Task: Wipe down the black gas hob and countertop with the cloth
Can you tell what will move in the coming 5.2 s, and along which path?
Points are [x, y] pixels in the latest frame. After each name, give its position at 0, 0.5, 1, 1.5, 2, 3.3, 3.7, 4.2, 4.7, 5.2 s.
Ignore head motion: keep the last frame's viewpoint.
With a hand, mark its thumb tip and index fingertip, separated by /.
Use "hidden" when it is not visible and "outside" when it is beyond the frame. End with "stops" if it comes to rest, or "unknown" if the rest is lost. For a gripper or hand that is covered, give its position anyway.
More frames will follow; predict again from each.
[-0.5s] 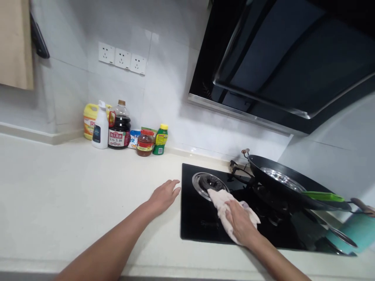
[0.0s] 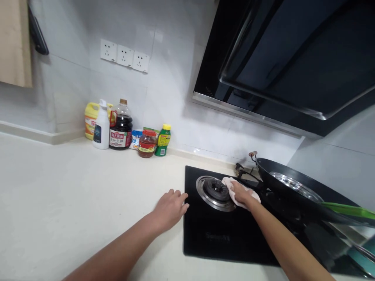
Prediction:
pale pink cloth: [239, 193] [216, 191] [189, 188] [186, 241] outside [208, 221] [166, 253] [243, 214] [239, 220] [300, 258]
left hand: [186, 203]/[188, 199] [179, 198]/[185, 191] [174, 188]/[177, 178] [172, 185]/[173, 179] [152, 223]/[155, 212] [123, 233]/[126, 222] [123, 227]/[123, 217] [125, 225]/[123, 217] [125, 222]/[122, 215] [125, 221]/[122, 214]

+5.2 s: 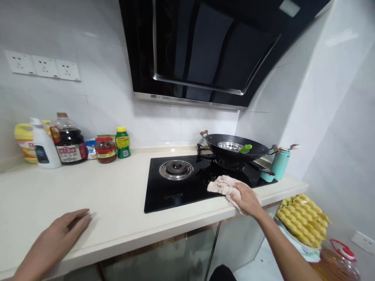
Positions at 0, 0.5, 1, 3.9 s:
pale pink cloth: [230, 190] [234, 195] [142, 234] [215, 212]
right hand: [232, 194]/[232, 187] [230, 198]/[234, 197] [136, 269]/[140, 237] [216, 222]/[214, 204]

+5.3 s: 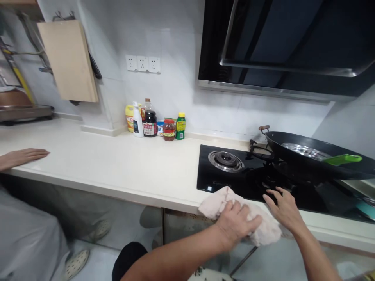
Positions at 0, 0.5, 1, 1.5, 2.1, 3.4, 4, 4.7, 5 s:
pale pink cloth: [240, 215] [134, 196] [161, 200] [227, 216] [124, 195] [163, 174] [139, 189] [166, 151] [185, 151]
left hand: [252, 223]/[260, 217] [136, 203]/[141, 188] [161, 212]/[169, 193] [228, 217]/[236, 209] [119, 200]/[131, 182] [175, 165]/[171, 158] [148, 182]/[151, 175] [179, 149]/[173, 145] [196, 149]/[192, 146]

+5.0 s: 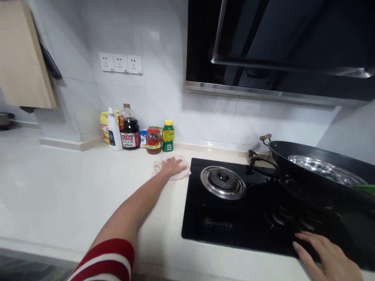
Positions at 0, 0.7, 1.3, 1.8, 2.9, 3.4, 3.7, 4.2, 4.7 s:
pale pink cloth: [172, 168] [133, 243] [133, 179] [179, 165] [93, 236] [68, 248] [118, 264] [204, 279] outside
left hand: [186, 166]/[181, 160] [150, 254]/[160, 225] [149, 175]/[146, 166] [191, 161]/[188, 157] [116, 229]/[122, 208] [75, 246]/[81, 230] [129, 269]/[128, 246] outside/[221, 272] outside/[225, 255]
right hand: [297, 247]/[296, 238] [298, 249]/[293, 237] [299, 250]/[298, 241] [299, 250]/[297, 240] [297, 248]/[293, 235] [299, 251]/[294, 235] [298, 249]/[294, 235] [266, 275]/[258, 242] outside/[216, 245]

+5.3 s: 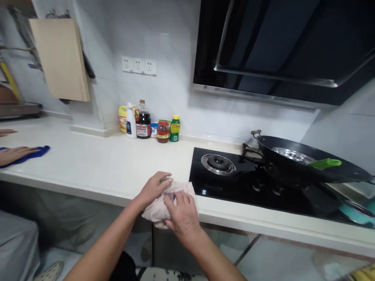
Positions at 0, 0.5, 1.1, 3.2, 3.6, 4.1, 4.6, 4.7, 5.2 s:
pale pink cloth: [170, 205] [241, 217] [276, 221] [224, 152] [206, 150] [195, 161] [220, 186] [228, 183] [246, 179]
left hand: [172, 180]/[173, 177] [176, 185]/[175, 181] [176, 186]/[175, 181] [188, 173]/[188, 173] [187, 173]/[187, 172] [181, 166]/[184, 169] [182, 167]/[185, 171] stops
right hand: [165, 222]/[164, 196] [244, 230]/[243, 206] [281, 227]/[279, 213] [218, 154]/[221, 150] [200, 149]/[205, 148] [188, 166]/[190, 164] [218, 193]/[218, 189] [224, 183]/[223, 181] unknown

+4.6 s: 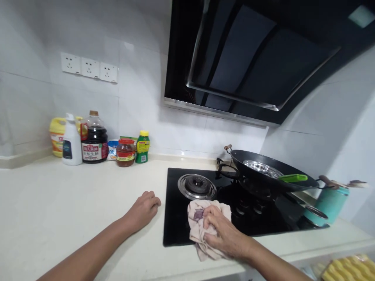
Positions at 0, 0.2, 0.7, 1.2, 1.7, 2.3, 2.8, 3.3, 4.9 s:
pale pink cloth: [208, 226] [215, 217] [231, 203] [241, 194] [246, 197] [274, 222] [259, 223] [262, 227] [218, 200]
right hand: [207, 237]/[206, 231] [210, 217]/[208, 215] unknown

